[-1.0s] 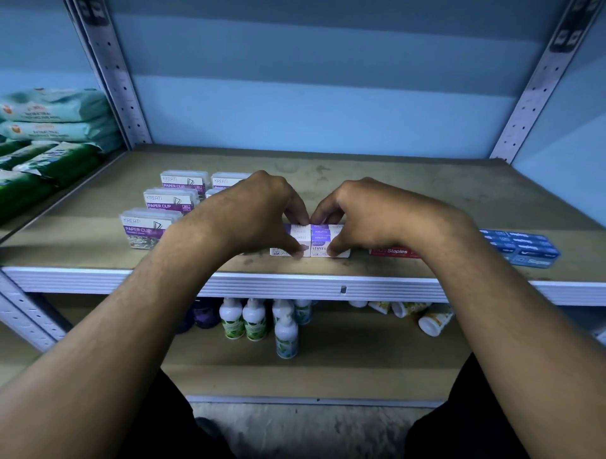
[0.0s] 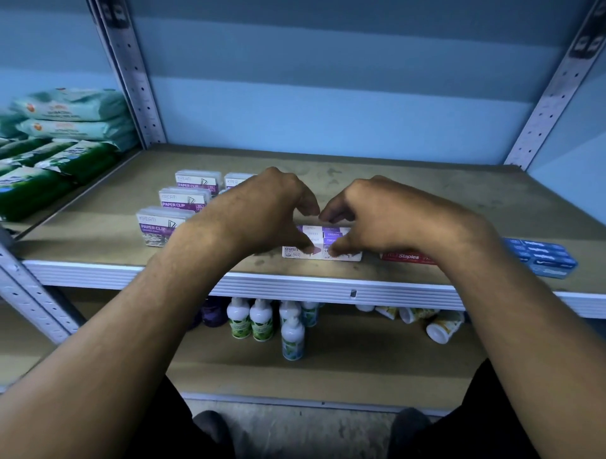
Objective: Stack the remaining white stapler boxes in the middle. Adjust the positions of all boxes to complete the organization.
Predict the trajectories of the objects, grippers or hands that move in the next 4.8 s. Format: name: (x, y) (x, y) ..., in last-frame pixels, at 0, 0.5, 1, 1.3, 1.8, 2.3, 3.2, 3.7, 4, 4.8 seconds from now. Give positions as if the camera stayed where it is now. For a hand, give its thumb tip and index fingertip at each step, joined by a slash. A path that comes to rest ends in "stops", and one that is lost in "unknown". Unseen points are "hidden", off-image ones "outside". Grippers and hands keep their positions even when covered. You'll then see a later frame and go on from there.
clear paper clip box with purple label: (162, 226) (162, 226) (162, 226) (162, 226) (162, 226) (162, 226) (173, 235) (185, 233) (187, 232) (180, 233)
clear paper clip box with purple label: (184, 200) (184, 200) (184, 200) (186, 201) (181, 201) (176, 205) (172, 206) (182, 209) stops
left hand: (315, 244)/(321, 210) (239, 199)/(244, 179) (191, 191)/(204, 178) (195, 199)/(207, 182) (191, 196)/(205, 182) (182, 198)/(200, 185) (183, 216)/(210, 191) (183, 229)/(207, 192) (184, 227)/(208, 190) (197, 202)/(205, 183)
right hand: (327, 252)/(317, 220) (274, 209)/(261, 192) (238, 201)/(223, 172) (234, 200)/(221, 178) (236, 192)/(225, 185) (234, 196)/(219, 187) (218, 239)/(219, 198) (225, 243)/(219, 196) (225, 241)/(216, 193) (206, 213)/(213, 184)

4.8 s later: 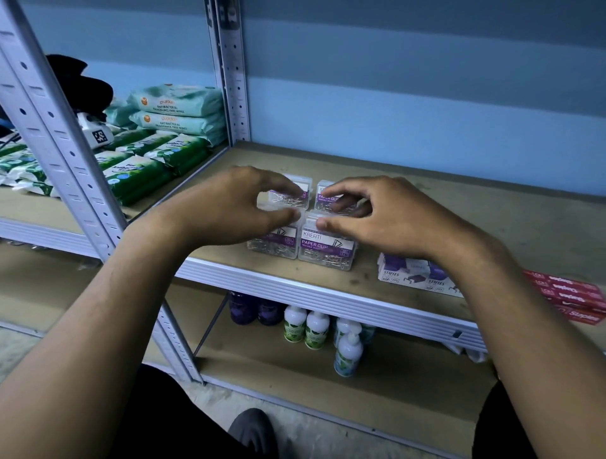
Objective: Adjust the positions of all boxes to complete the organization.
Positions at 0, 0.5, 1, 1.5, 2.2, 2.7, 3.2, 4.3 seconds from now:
clear paper clip box with purple label: (292, 192) (292, 192) (293, 186) (293, 189) (288, 190) (283, 203) (281, 207) (284, 199)
clear paper clip box with purple label: (335, 197) (335, 197) (335, 194) (336, 196) (332, 198) (329, 208) (329, 213) (333, 210)
left hand: (303, 212)/(307, 191) (292, 176)/(300, 158) (298, 183)/(304, 173) (286, 178)/(302, 174) (284, 176)/(301, 171) (282, 192)/(296, 187) (281, 197)/(295, 195) (287, 246)/(302, 196)
right hand: (313, 226)/(316, 193) (340, 193)/(338, 159) (336, 193)/(328, 174) (342, 194)/(329, 177) (344, 191)/(325, 174) (340, 206)/(321, 190) (347, 209)/(318, 203) (316, 266)/(323, 195)

